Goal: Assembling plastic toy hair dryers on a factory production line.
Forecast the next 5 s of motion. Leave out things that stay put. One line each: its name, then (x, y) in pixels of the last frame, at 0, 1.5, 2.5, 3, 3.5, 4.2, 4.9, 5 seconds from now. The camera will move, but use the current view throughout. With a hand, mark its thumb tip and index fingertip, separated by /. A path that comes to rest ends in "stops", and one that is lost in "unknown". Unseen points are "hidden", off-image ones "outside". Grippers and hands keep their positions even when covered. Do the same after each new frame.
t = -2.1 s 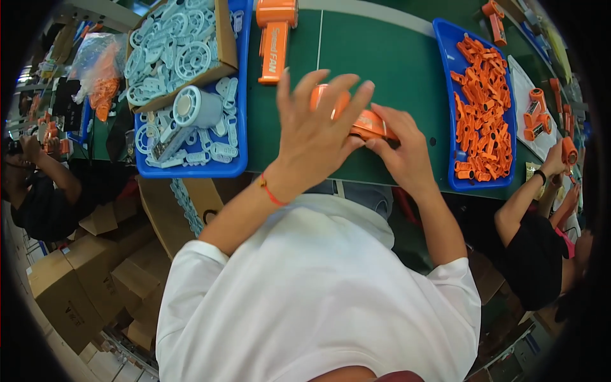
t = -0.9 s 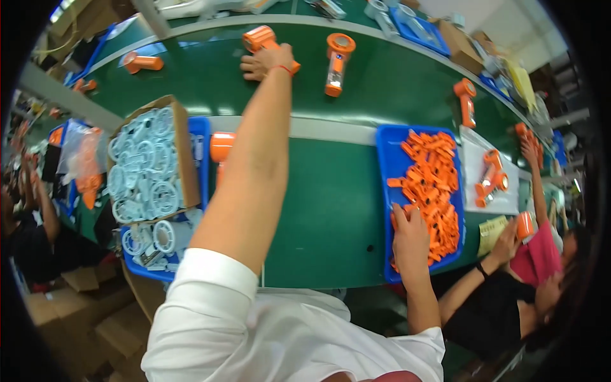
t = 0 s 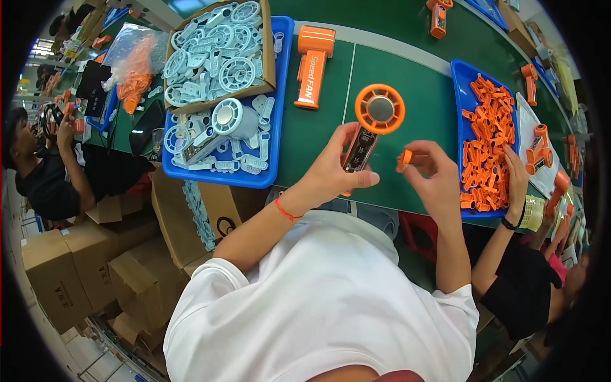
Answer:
orange handheld fan: (370, 132) (392, 133) (371, 140) (383, 145) (380, 147) (382, 148) (382, 149) (371, 149)
small orange handle cover: (405, 159) (388, 157) hidden hidden hidden hidden hidden hidden
left hand: (379, 180)/(358, 125) (384, 170)/(376, 129) (390, 177)/(398, 139) (387, 166)/(392, 140) (380, 151)/(384, 141) (378, 155)/(380, 146) (384, 152)/(384, 144) (385, 154)/(385, 145)
right hand: (402, 164)/(406, 150) (397, 149)/(389, 129) (388, 168)/(386, 128) (397, 168)/(404, 141) (394, 169)/(404, 142) (393, 171)/(399, 143) (399, 174)/(402, 143) (400, 171)/(400, 143)

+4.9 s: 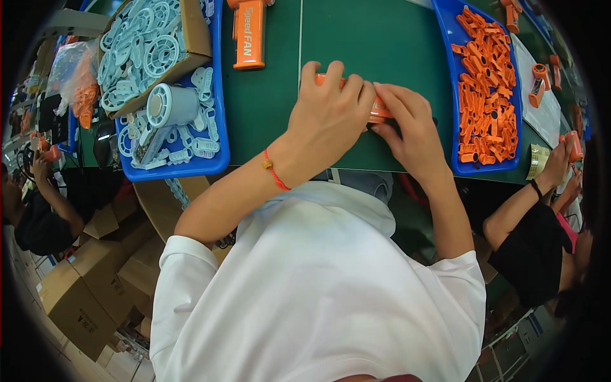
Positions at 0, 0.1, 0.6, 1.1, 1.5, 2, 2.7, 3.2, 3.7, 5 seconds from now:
orange handheld fan: (355, 99) (341, 101) (343, 93) (424, 95) (409, 102) (376, 68) (306, 73) (342, 52) (328, 91) (326, 90)
orange handheld fan: hidden hidden hidden hidden outside outside outside (375, 13) stops
left hand: (359, 103)/(356, 94) (361, 105)/(359, 95) (358, 109)/(360, 92) (324, 103)/(321, 87) (330, 109)/(330, 103) (334, 119)/(318, 69) (319, 100)/(318, 71) (324, 98)/(306, 54) (325, 112)/(314, 77) (337, 103)/(318, 76)
right hand: (383, 127)/(379, 90) (383, 124)/(376, 90) (385, 120)/(385, 87) (403, 129)/(395, 51) (379, 99)/(391, 68) (338, 90)/(340, 69) outside (396, 22)/outside (351, 109)/(333, 71) (354, 99)/(332, 67)

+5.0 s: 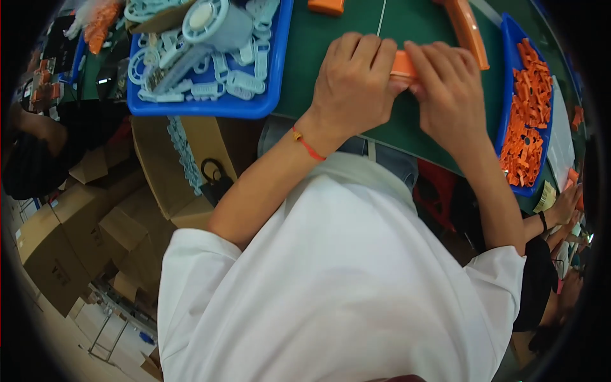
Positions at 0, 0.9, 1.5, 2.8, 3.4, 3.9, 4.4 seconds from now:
orange handheld fan: (396, 65) (446, 92) (425, 87) (507, 96) (405, 50) (432, 48) (428, 49)
small orange handle cover: hidden (433, 127) (416, 117) hidden hidden (425, 79) (419, 78)
left hand: (402, 82)/(394, 48) (424, 142)/(430, 118) (410, 131)/(410, 122) (386, 93)/(391, 62) (386, 78)/(386, 50) (411, 115)/(401, 39) (402, 110)/(389, 34)
right hand: (419, 84)/(410, 45) (497, 127)/(445, 29) (462, 99)/(415, 40) (467, 62)/(478, 48) (394, 70)/(401, 47) (426, 98)/(413, 49) (426, 88)/(416, 57)

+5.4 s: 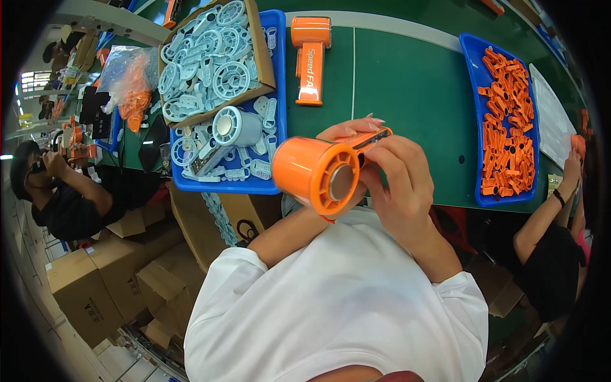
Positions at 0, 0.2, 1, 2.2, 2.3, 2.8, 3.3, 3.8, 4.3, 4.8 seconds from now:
orange handheld fan: (334, 164) (332, 162) (370, 136) (387, 131) (394, 126) (391, 124) (387, 124) (386, 126) (388, 131) (397, 112)
small orange handle cover: (366, 149) (365, 154) (385, 155) (395, 158) (400, 158) (391, 157) (387, 154) (392, 146) (398, 147) hidden
left hand: (377, 164)/(355, 134) (377, 166)/(360, 135) (376, 184)/(368, 179) (372, 152)/(325, 115) (383, 164)/(366, 122) (388, 161)/(385, 129) (384, 161)/(381, 131) (371, 147)/(370, 125) (381, 152)/(372, 133) (391, 132)/(384, 127)
right hand: (363, 163)/(372, 150) (364, 163)/(373, 152) (411, 154)/(402, 136) (396, 171)/(408, 140) (394, 167)/(413, 138) (386, 161)/(409, 141) (382, 162)/(407, 142) (377, 164)/(389, 133) (396, 168)/(376, 144) (385, 151)/(415, 114)

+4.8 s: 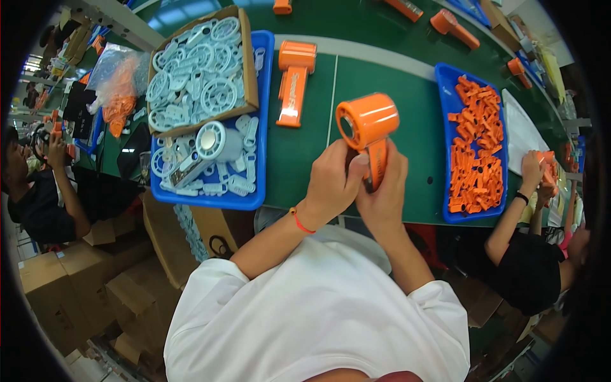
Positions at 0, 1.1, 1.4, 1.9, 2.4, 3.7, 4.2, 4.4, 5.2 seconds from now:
orange handheld fan: (370, 137) (366, 132) (364, 132) (337, 150) (330, 134) (352, 166) stops
orange handheld fan: (283, 6) hidden hidden outside (379, 55) (397, 103) stops
left hand: (364, 155)/(358, 150) (353, 136)/(340, 148) (345, 143)/(346, 132) (329, 157)/(345, 149) (319, 136)/(339, 123) (356, 185)/(361, 158) (348, 168)/(355, 154) (352, 167)/(357, 153) (354, 177)/(357, 161)
right hand: (357, 173)/(388, 138) (377, 162)/(376, 130) (383, 154)/(371, 133) (342, 8)/outside (390, 87)/(381, 64) (369, 187)/(369, 156) stops

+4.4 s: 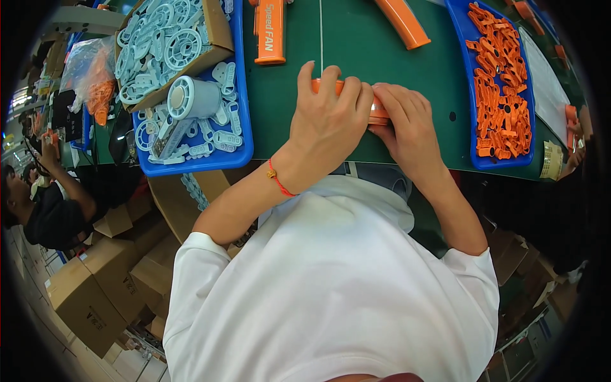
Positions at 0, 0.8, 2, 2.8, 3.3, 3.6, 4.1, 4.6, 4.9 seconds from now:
orange handheld fan: (353, 101) (353, 102) (350, 106) (373, 78) (396, 77) (389, 69) (376, 70) (380, 68) (378, 54)
small orange handle cover: hidden hidden hidden (375, 115) (388, 109) (385, 102) hidden hidden hidden
left hand: (356, 104)/(361, 87) (362, 116)/(362, 96) (351, 126)/(360, 98) (363, 112)/(367, 91) (387, 117)/(378, 85) (388, 109)/(377, 78) (358, 103)/(355, 90) (387, 102)/(357, 98) (380, 86)/(355, 73)
right hand: (376, 125)/(375, 91) (381, 123)/(379, 88) (374, 142)/(372, 100) (373, 128)/(395, 86) (368, 123)/(383, 82) (369, 118)/(375, 81) (356, 113)/(379, 74) (347, 113)/(379, 71) (344, 117)/(379, 54)

